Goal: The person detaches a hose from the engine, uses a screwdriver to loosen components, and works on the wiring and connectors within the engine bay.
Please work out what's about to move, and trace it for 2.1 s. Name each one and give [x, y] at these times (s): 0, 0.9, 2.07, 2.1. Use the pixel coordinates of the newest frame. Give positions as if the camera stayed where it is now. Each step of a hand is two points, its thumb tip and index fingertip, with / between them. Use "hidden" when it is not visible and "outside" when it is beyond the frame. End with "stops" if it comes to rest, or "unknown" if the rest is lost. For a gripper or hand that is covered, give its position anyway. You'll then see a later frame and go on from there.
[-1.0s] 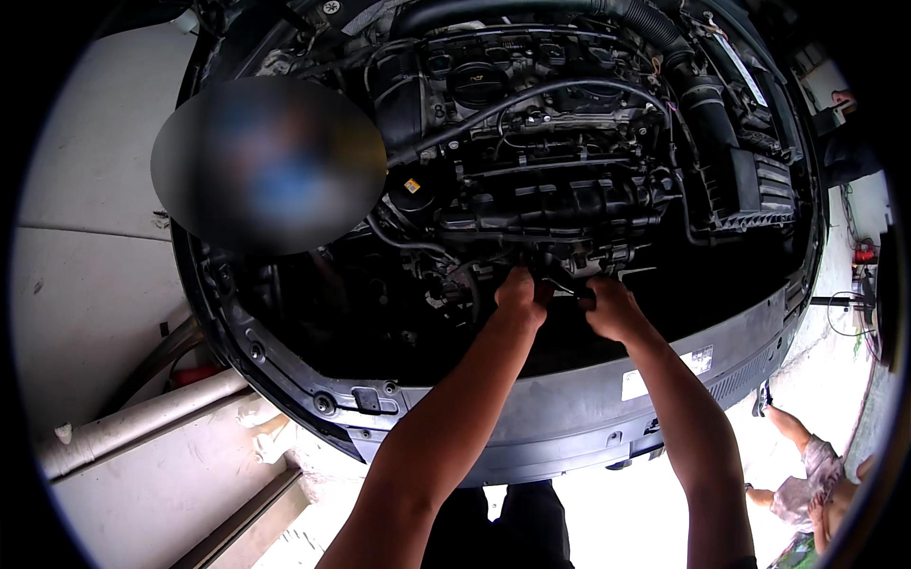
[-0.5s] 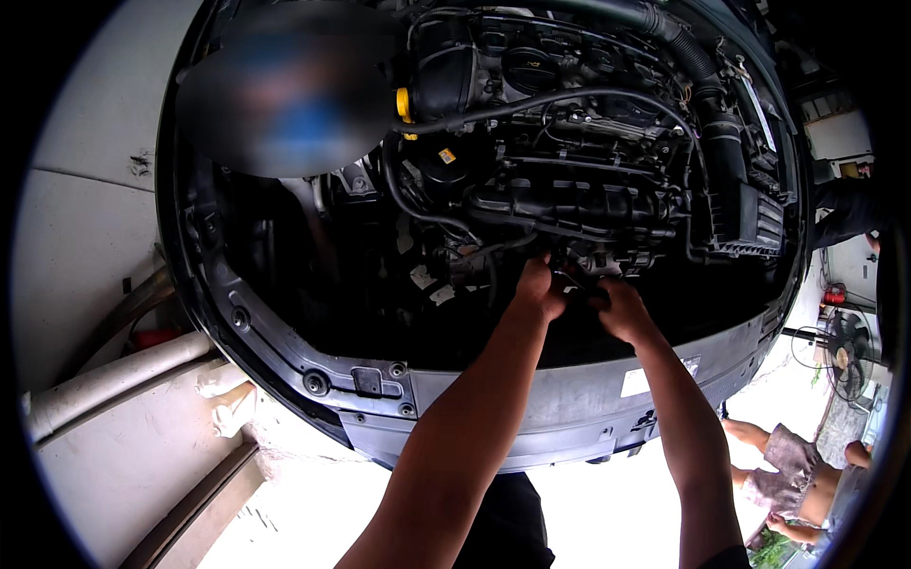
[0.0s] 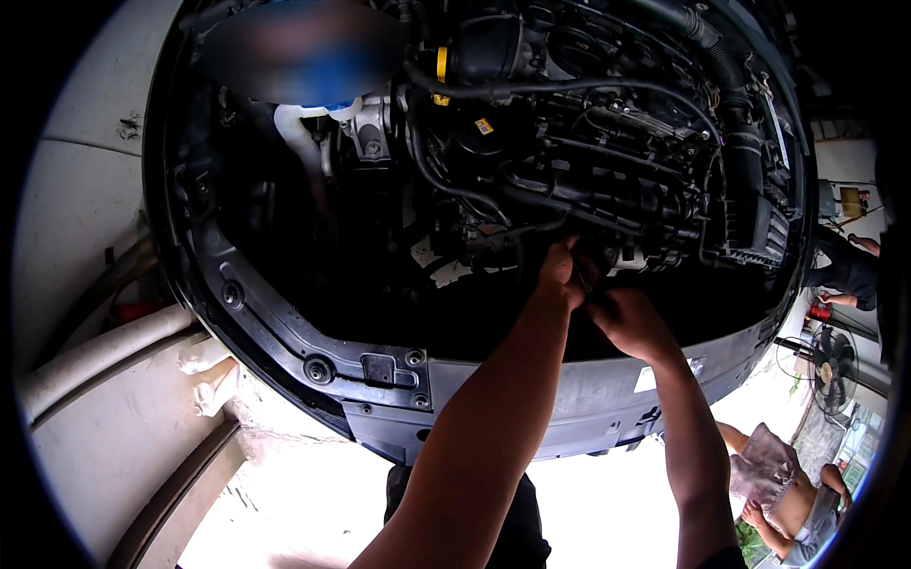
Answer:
metal ratchet wrench with dark handle: [587, 289] [608, 280] stops
right hand: [593, 314]/[598, 313] [624, 292]/[631, 282] [624, 295]/[632, 297] [616, 302]/[625, 305]

